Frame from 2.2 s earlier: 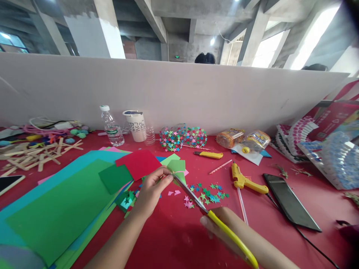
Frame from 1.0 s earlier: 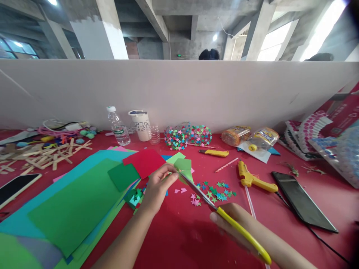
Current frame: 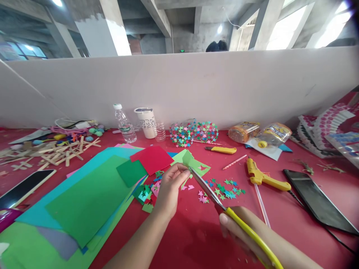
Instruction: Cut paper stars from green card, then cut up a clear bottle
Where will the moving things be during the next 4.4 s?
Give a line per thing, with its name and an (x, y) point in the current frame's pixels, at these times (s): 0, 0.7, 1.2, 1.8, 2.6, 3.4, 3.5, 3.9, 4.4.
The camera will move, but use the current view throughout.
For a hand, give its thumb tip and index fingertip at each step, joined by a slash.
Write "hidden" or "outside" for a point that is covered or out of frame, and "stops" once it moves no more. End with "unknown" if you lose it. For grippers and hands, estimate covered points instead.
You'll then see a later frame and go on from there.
yellow-handled scissors: (228, 211) (228, 213) (228, 212) (243, 197) (251, 191) (249, 196) (249, 196) (236, 201) (228, 211)
light green card with star cutouts: (195, 164) (195, 165) (196, 165) (214, 187) (220, 183) (214, 190) (215, 186) (190, 166) (181, 161)
left hand: (188, 171)/(187, 173) (189, 172)/(189, 174) (190, 173)/(190, 175) (209, 187)/(206, 190) (208, 192)/(206, 198) (217, 211)/(223, 209) (217, 207)/(219, 204) (197, 174)/(197, 181) (189, 168)/(188, 174)
right hand: (220, 212)/(228, 236) (215, 211)/(227, 236) (211, 213)/(227, 235) (223, 198)/(237, 215) (231, 192)/(246, 214) (227, 194)/(241, 213) (227, 194)/(240, 212) (221, 205)/(234, 216) (215, 218)/(233, 226)

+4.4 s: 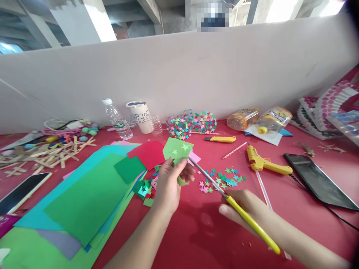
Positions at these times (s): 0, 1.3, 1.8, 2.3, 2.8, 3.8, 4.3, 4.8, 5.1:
light green card with star cutouts: (177, 153) (179, 154) (179, 155) (179, 156) (179, 156) (179, 159) stops
left hand: (186, 160)/(186, 165) (190, 162)/(189, 170) (190, 162)/(190, 171) (190, 163)/(191, 171) (190, 163)/(191, 173) (187, 162)/(183, 162) (190, 163)/(187, 161) stops
right hand: (216, 207)/(235, 213) (214, 206)/(233, 215) (212, 206)/(232, 218) (212, 207)/(231, 218) (211, 208)/(232, 216) (221, 201)/(230, 221) (218, 209)/(227, 232) (217, 210)/(227, 229) (216, 209)/(226, 229)

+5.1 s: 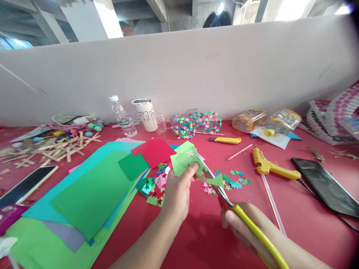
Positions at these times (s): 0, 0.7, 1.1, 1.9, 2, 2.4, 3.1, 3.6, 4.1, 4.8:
light green card with star cutouts: (186, 160) (187, 161) (187, 161) (185, 150) (183, 147) (183, 148) (185, 149) (185, 149) (185, 149) (186, 152)
left hand: (197, 164)/(192, 158) (198, 164)/(192, 156) (196, 163)/(193, 158) (189, 160)/(190, 160) (189, 160)/(189, 162) (189, 160)/(189, 167) (191, 161)/(188, 167) (192, 163)/(186, 169) (191, 164)/(185, 170) (189, 165)/(182, 172)
right hand: (223, 211)/(231, 232) (221, 208)/(229, 232) (222, 206)/(232, 230) (213, 209)/(233, 223) (214, 207)/(234, 223) (219, 215)/(239, 226) (220, 207)/(238, 224) (218, 211)/(238, 226) (219, 208)/(239, 224) (218, 213)/(242, 224)

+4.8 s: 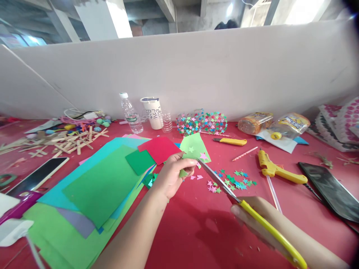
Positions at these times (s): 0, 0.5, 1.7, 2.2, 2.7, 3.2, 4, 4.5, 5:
light green card with star cutouts: (194, 149) (193, 151) (195, 148) (196, 150) (196, 150) (197, 151) (198, 152) (199, 146) (203, 148)
left hand: (197, 162)/(190, 168) (197, 163)/(187, 168) (199, 159)/(198, 161) (204, 160)/(202, 158) (204, 160)/(200, 157) (204, 161)/(202, 162) (203, 159)/(202, 162) (200, 157)/(195, 157) (198, 157)/(195, 164)
right hand: (224, 209)/(247, 222) (221, 209)/(245, 222) (235, 205)/(243, 224) (234, 203)/(234, 225) (236, 201)/(241, 224) (229, 201)/(243, 224) (221, 208)/(242, 220) (223, 205)/(240, 219) (226, 210)/(246, 221)

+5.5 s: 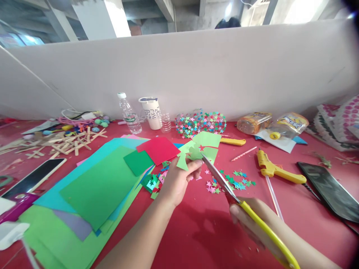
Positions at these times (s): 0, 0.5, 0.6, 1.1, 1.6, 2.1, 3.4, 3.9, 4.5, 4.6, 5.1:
light green card with star cutouts: (201, 149) (205, 152) (205, 152) (205, 152) (204, 152) (203, 153) (204, 152) (204, 151) (203, 157) stops
left hand: (202, 161)/(198, 166) (196, 159)/(195, 163) (197, 159)/(195, 162) (198, 159)/(196, 163) (197, 159)/(195, 164) (194, 159)/(192, 164) (205, 163)/(202, 165) (201, 162)/(199, 165) (197, 159)/(196, 159) (195, 157)/(194, 159) (194, 157)/(195, 159)
right hand: (227, 204)/(238, 224) (228, 205)/(241, 225) (227, 205)/(239, 225) (230, 204)/(242, 226) (224, 204)/(241, 225) (224, 205)/(242, 224) (232, 204)/(237, 227) (225, 203)/(242, 225) (221, 204)/(237, 223) (220, 206)/(236, 223) (231, 209)/(244, 228)

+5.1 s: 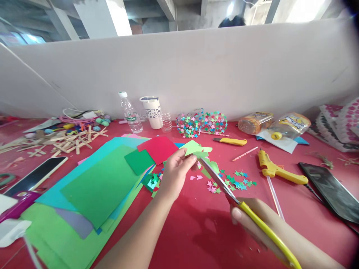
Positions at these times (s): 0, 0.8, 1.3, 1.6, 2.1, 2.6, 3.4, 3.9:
left hand: (195, 156)/(196, 158) (198, 157)/(200, 159) (199, 160)/(199, 163) (199, 160)/(199, 163) (198, 159)/(198, 163) (196, 158)/(196, 160) (197, 161)/(196, 166) (197, 162)/(195, 166)
right hand: (232, 208)/(245, 228) (222, 208)/(241, 223) (224, 206)/(243, 224) (224, 206)/(244, 224) (222, 207)/(245, 222) (224, 206)/(243, 224) (232, 206)/(241, 223) (229, 202)/(242, 225)

